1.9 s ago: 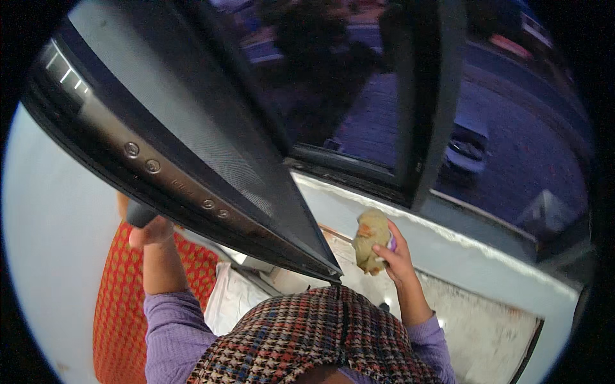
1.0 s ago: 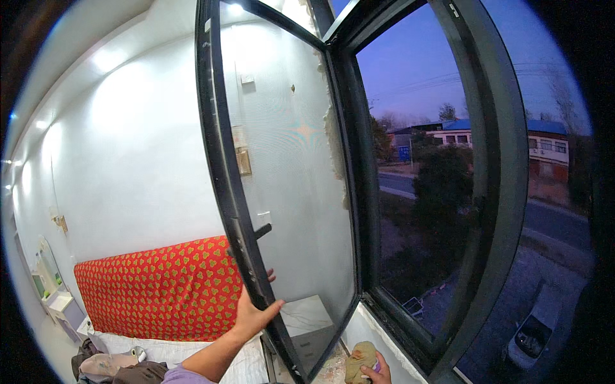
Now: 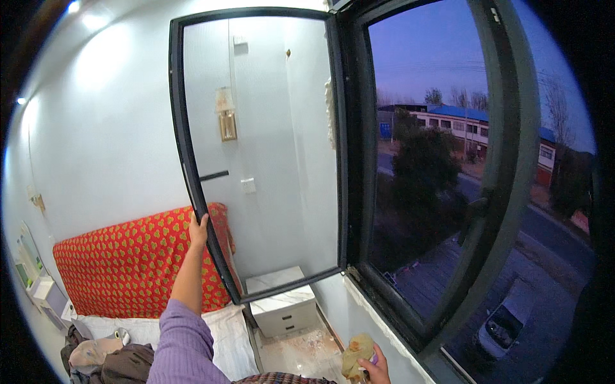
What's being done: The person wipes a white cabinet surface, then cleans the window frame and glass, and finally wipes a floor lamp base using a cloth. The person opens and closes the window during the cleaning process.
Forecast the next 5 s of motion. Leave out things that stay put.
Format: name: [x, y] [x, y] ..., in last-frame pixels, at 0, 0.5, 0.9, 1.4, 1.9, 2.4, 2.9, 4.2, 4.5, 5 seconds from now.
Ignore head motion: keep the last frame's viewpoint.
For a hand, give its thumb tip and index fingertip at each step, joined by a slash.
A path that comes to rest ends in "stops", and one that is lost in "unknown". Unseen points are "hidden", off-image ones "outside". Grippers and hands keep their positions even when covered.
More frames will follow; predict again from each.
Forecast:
black-framed mesh window screen: [264, 149] [271, 168] [274, 185] [280, 197] [277, 199] [276, 201] [271, 197] [276, 199] [274, 173] [278, 158]
left hand: [206, 215]/[200, 211] [210, 203]/[203, 203] [209, 198]/[200, 201] [215, 198]/[206, 201] [213, 198]/[204, 200] [209, 198]/[202, 203] [201, 194]/[196, 198] [211, 203]/[199, 205] [209, 209]/[198, 209] [209, 221]/[196, 221]
right hand: [358, 361]/[362, 344] [360, 363]/[370, 344] [354, 365]/[366, 345] [354, 363]/[366, 344] [353, 360]/[365, 342] [350, 362]/[361, 343] [344, 362]/[355, 343] [352, 364]/[361, 344] [350, 362]/[359, 342] [352, 356]/[359, 337]

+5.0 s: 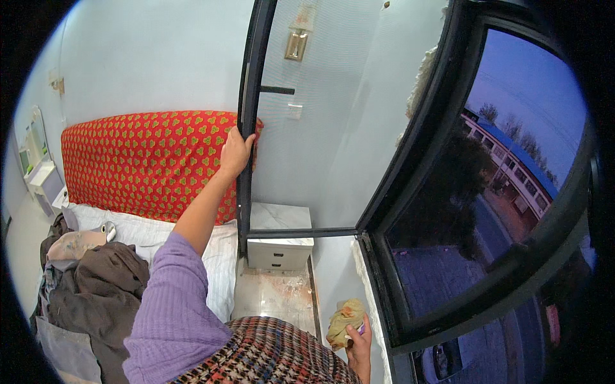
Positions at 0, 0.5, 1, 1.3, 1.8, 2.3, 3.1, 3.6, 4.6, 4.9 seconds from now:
black-framed mesh window screen: [346, 101] [337, 98] [387, 125] [413, 147] [401, 189] [428, 191] [441, 186] [417, 212] stops
stained olive-green cloth: [345, 323] [338, 320] [343, 324] [344, 325] [348, 334] [352, 330] [348, 334] [341, 333] [345, 367] outside
purple cloth with white trim: [361, 328] [353, 328] [355, 334] [357, 338] [356, 349] [353, 346] [346, 349] [340, 348] [343, 383] outside
left hand: [253, 136]/[237, 130] [262, 174]/[249, 166] [327, 241]/[328, 205] [394, 249]/[401, 215] [434, 243]/[439, 216] [438, 245]/[447, 223] [442, 253]/[451, 231] [399, 297]/[418, 282] [345, 344]/[363, 342] [363, 352]/[380, 346]
right hand: [346, 327]/[357, 309] [338, 324]/[350, 307] [339, 327]/[356, 312] [341, 328]/[360, 316] [344, 334]/[365, 329] [346, 329]/[371, 329] [343, 330]/[366, 338] [336, 329]/[359, 339] [339, 367]/[361, 373] outside

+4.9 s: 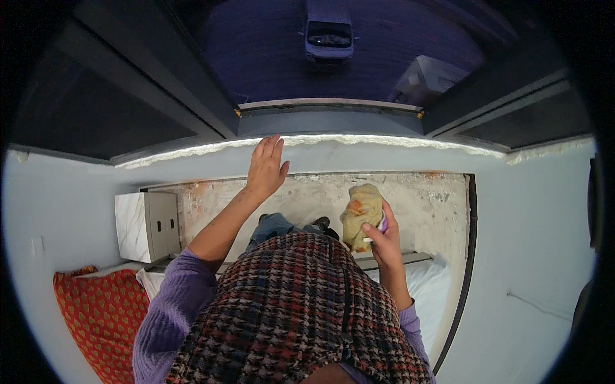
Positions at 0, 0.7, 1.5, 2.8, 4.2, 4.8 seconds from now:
stained olive-green cloth: [361, 217] [383, 201] [371, 166] [369, 168] [343, 160] [328, 153]
purple cloth with white trim: [382, 223] [403, 208] [392, 171] [391, 175] [425, 147] [411, 123]
left hand: [285, 163]/[281, 141] [264, 143]/[248, 125] [273, 131]/[252, 123] [280, 122]/[267, 111] [343, 141]/[350, 145] [325, 133]/[335, 137]
right hand: [361, 226]/[372, 195] [386, 208]/[393, 184] [374, 173]/[379, 153] [370, 178]/[378, 152] [456, 155]/[444, 144] [399, 131]/[408, 117]

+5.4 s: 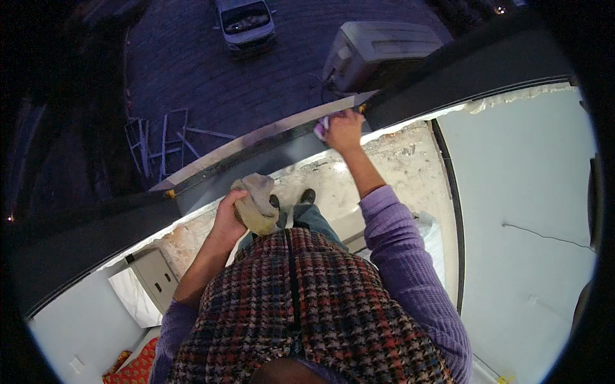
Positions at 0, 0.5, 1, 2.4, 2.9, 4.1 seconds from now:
stained olive-green cloth: [256, 203] [261, 193] [283, 178] [260, 169] [248, 176] hidden
purple cloth with white trim: [327, 126] [340, 123] [335, 140] [344, 113] [340, 119] [342, 119]
left hand: [243, 189]/[254, 180] [245, 176]/[254, 172] [293, 156]/[287, 144] [299, 156]/[300, 131] [288, 165]/[285, 136] [283, 190]/[268, 160]
right hand: [320, 130]/[332, 124] [346, 127]/[350, 114] [334, 126]/[329, 114] [362, 104]/[358, 88] [338, 128]/[340, 117] [325, 131]/[329, 116]

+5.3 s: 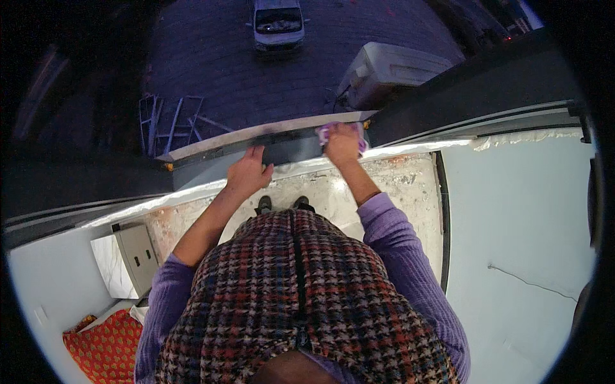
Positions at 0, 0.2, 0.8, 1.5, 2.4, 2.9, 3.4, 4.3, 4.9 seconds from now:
stained olive-green cloth: hidden [272, 176] [294, 154] hidden hidden hidden hidden hidden hidden
purple cloth with white trim: [341, 137] [322, 132] [353, 181] [290, 144] [307, 139] [261, 148] [238, 153] [273, 145] [279, 134]
left hand: [269, 164]/[260, 144] [279, 158]/[268, 137] [338, 159]/[338, 133] [256, 202]/[241, 178] [233, 206]/[219, 183] [227, 207]/[212, 185] [224, 209]/[209, 187] [218, 208]/[204, 187] [229, 169]/[216, 152]
right hand: [331, 139]/[331, 130] [327, 138]/[330, 123] [363, 175]/[361, 168] [267, 157]/[277, 145] [290, 151]/[296, 139] [250, 165]/[252, 151] [227, 171]/[228, 156] [261, 163]/[259, 148] [283, 136]/[285, 127]

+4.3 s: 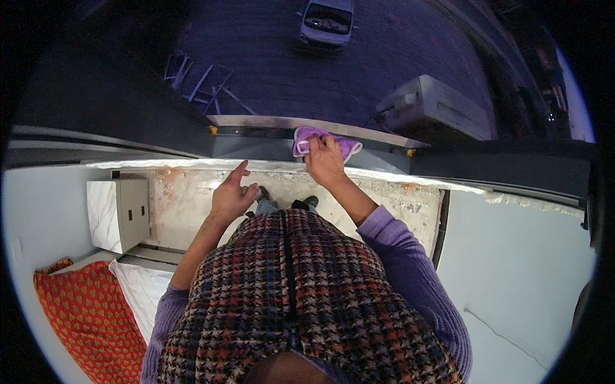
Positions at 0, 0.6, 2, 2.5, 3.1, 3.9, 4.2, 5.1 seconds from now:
purple cloth with white trim: [325, 143] [335, 136] [232, 133] [271, 138] [242, 141] [245, 134] [247, 137] [280, 135]
left hand: [255, 188]/[244, 162] [275, 152]/[263, 131] [239, 200]/[229, 181] [242, 201]/[234, 181] [235, 200]/[224, 182] [227, 204]/[217, 188] [225, 205]/[215, 190] [216, 202]/[206, 186]
right hand: [308, 157]/[310, 141] [339, 139]/[341, 131] [235, 145]/[238, 125] [277, 148]/[278, 137] [244, 147]/[234, 133] [242, 135]/[242, 131] [233, 145]/[233, 138] [278, 136]/[277, 129]

